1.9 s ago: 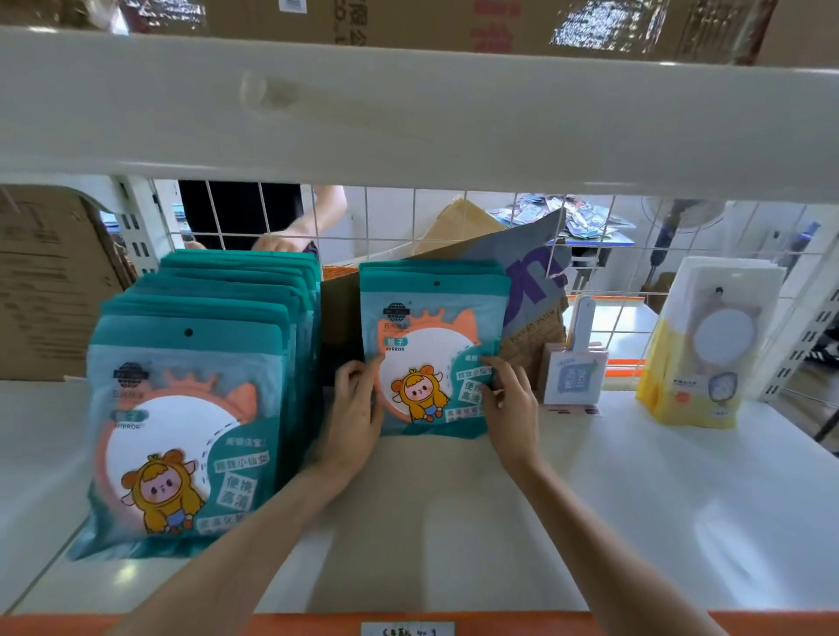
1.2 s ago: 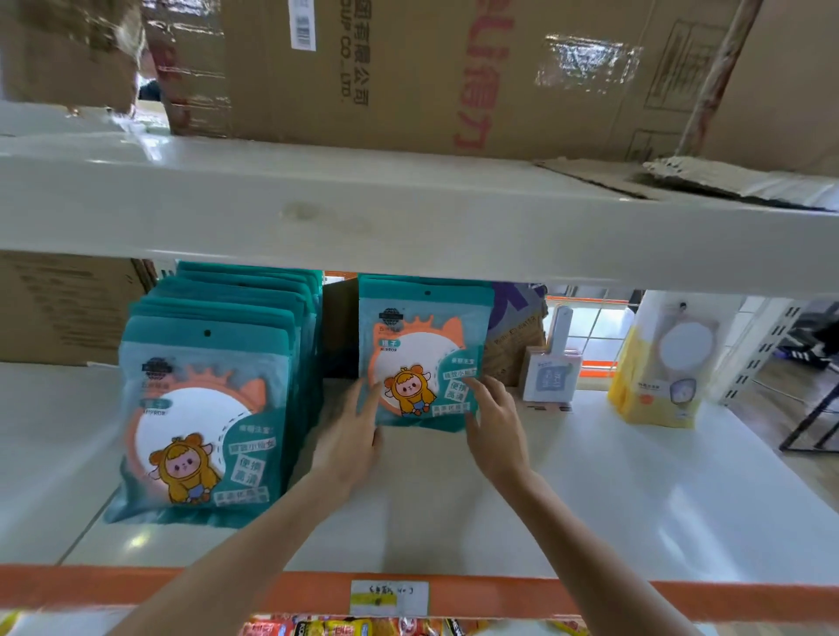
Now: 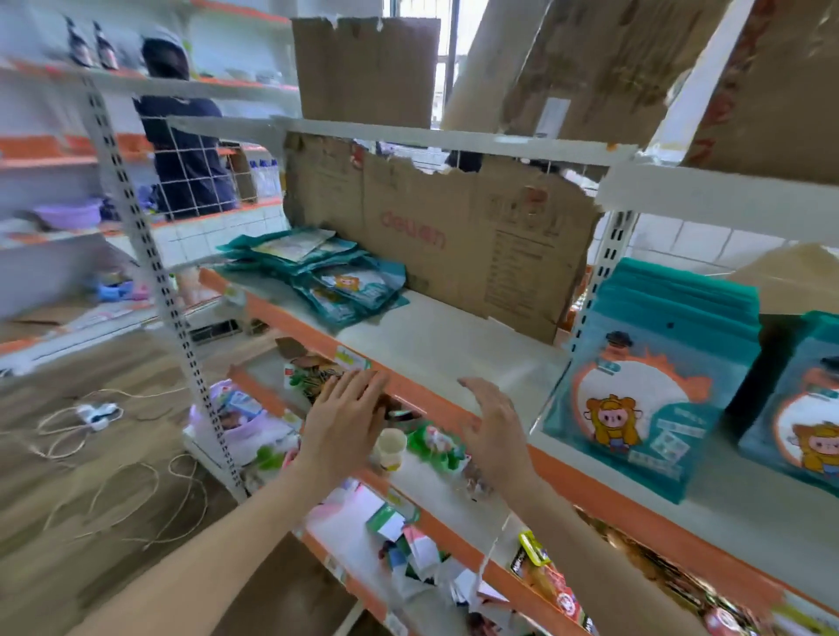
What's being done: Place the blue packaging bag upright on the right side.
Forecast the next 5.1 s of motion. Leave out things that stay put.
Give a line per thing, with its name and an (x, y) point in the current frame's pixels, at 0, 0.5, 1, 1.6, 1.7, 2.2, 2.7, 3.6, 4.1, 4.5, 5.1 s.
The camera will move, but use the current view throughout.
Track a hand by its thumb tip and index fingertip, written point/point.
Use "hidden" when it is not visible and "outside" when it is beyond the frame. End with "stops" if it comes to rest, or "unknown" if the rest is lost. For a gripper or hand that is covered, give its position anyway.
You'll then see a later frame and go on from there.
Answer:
teal bag with navy-rimmed mirror: (357, 283) (357, 283) (357, 283) (356, 277) (356, 276) (370, 272) (388, 280) (548, 354) outside outside outside
left hand: (380, 405)/(381, 381) (307, 357)/(308, 324) (337, 305)/(345, 276) (340, 310)/(354, 293) (337, 314)/(353, 293) (339, 277)/(344, 272) (350, 293)/(359, 272) (489, 368)/(501, 342) (756, 437)/(785, 405) (791, 464)/(805, 431) (775, 436)/(796, 399)
right hand: (461, 413)/(457, 376) (385, 338)/(388, 320) (382, 294)/(386, 286) (375, 292)/(379, 283) (371, 291)/(376, 282) (392, 288)/(396, 277) (423, 295)/(426, 282) (600, 391)/(610, 372) outside outside outside

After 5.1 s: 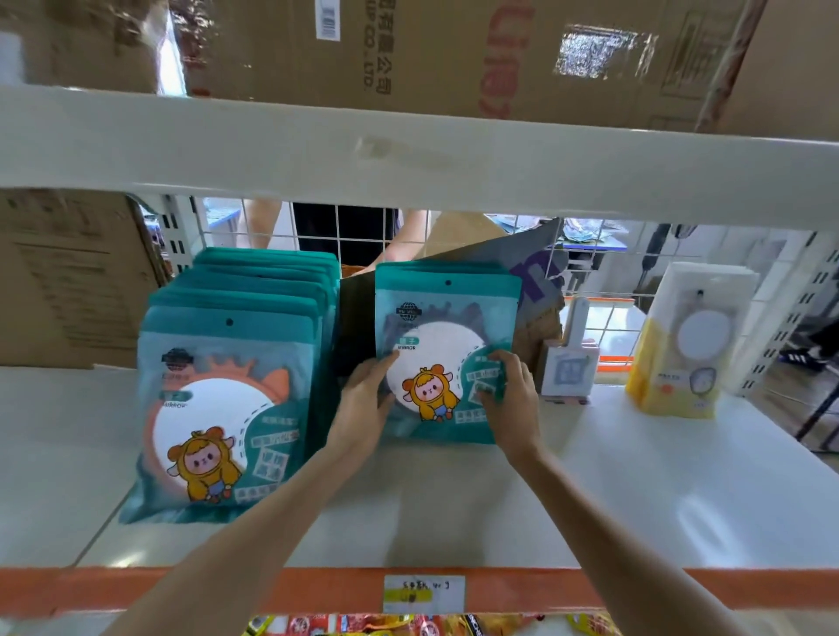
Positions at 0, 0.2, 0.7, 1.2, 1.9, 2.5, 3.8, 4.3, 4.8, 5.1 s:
left hand: (388, 396)/(394, 353) (387, 386)/(392, 347) (392, 376)/(395, 334) (396, 403)/(393, 344) (378, 442)/(393, 419) (193, 497)/(215, 462) outside outside outside outside
right hand: (483, 392)/(489, 358) (482, 386)/(487, 351) (480, 386)/(492, 355) (475, 401)/(494, 364) (434, 444)/(434, 414) (283, 477)/(278, 425) outside outside outside outside

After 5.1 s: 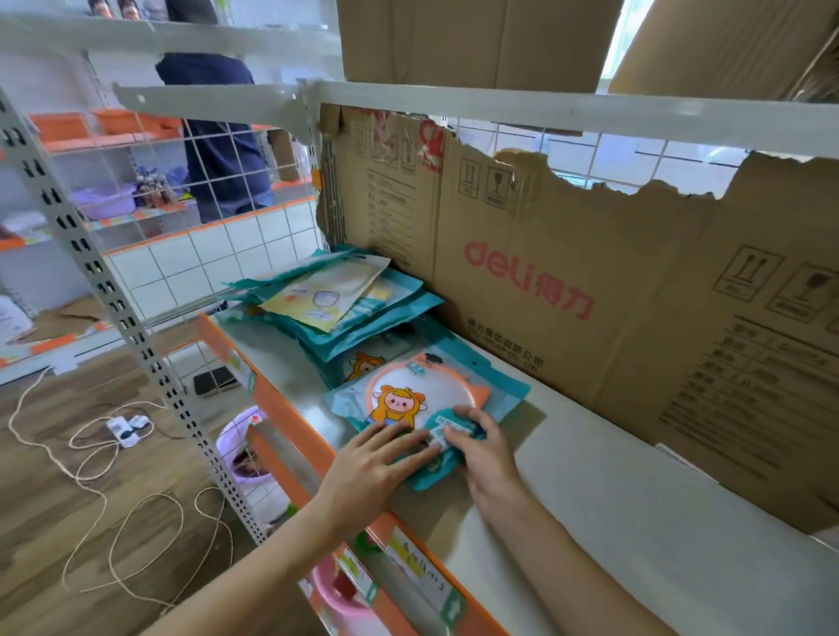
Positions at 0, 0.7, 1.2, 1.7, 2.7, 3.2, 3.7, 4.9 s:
teal bag with orange-rimmed mirror: (426, 400) (467, 463) outside hidden hidden hidden outside hidden
left hand: (403, 489)/(439, 452) (391, 472)/(400, 420) outside unknown
right hand: (442, 430)/(447, 407) (506, 506)/(512, 462) outside unknown

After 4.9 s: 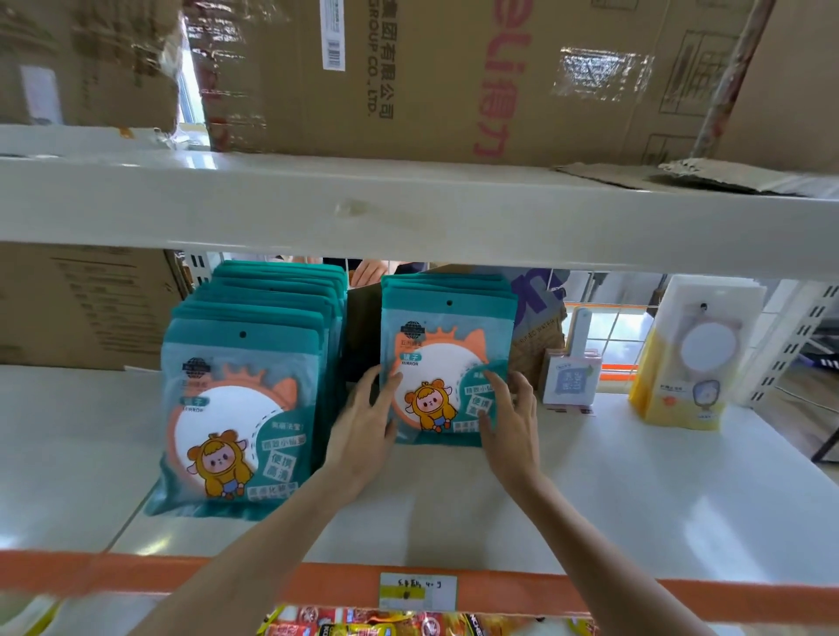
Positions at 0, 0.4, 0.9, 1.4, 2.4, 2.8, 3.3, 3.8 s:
left hand: (396, 415)/(394, 364) (346, 448)/(354, 422) (20, 563)/(44, 507) outside outside outside outside outside
right hand: (481, 412)/(486, 375) (417, 468)/(408, 415) (166, 550)/(143, 488) outside outside outside outside outside

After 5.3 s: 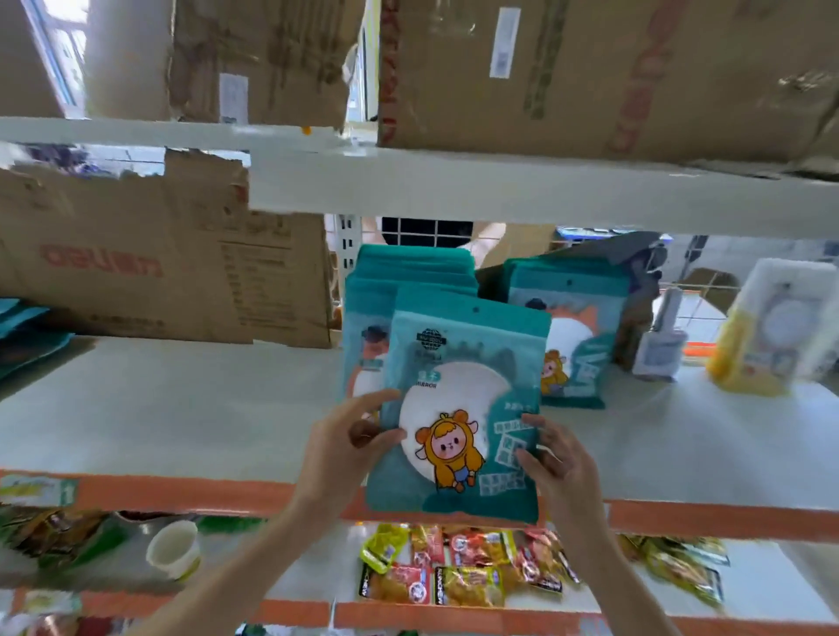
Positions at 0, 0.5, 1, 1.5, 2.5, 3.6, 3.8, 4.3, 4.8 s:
teal bag with teal-rimmed mirror: (459, 405) (576, 358) (566, 344) (564, 341) (567, 343) hidden hidden hidden hidden
left hand: (403, 433)/(403, 396) (534, 382)/(529, 355) (528, 364)/(525, 340) (526, 365)/(524, 337) (529, 391)/(532, 354) (25, 546)/(30, 487) outside outside outside
right hand: (516, 455)/(521, 426) (620, 393)/(623, 370) (607, 374)/(607, 356) (604, 369)/(605, 349) (608, 394)/(606, 361) (187, 480)/(159, 437) (96, 482)/(72, 439) outside outside/(3, 363)

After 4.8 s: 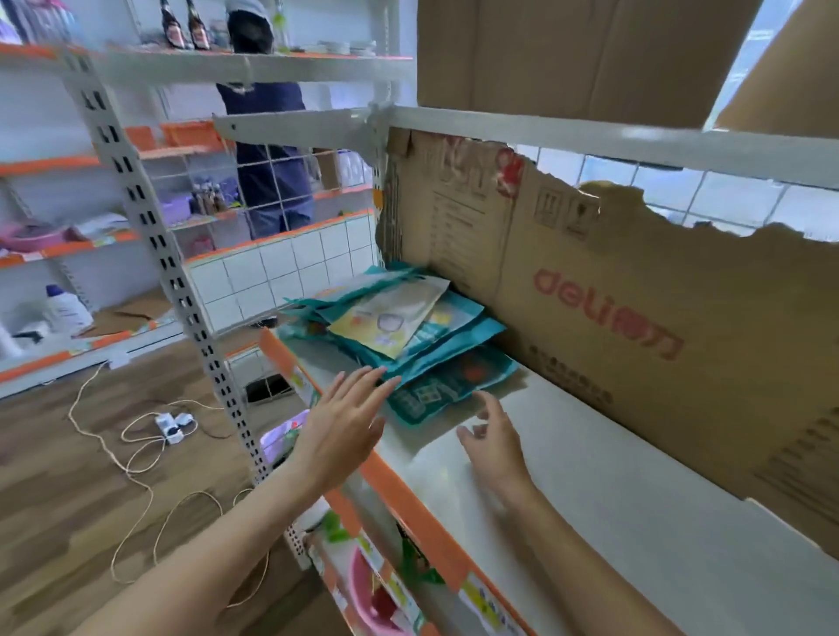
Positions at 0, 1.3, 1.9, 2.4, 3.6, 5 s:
teal bag with orange-rimmed mirror: (452, 382) (485, 426) (547, 481) outside hidden hidden
left hand: (378, 429)/(392, 381) (393, 406)/(424, 373) (483, 468)/(508, 423) outside/(553, 611) unknown
right hand: (459, 427)/(470, 392) (507, 448)/(519, 422) (601, 522)/(611, 482) outside unknown

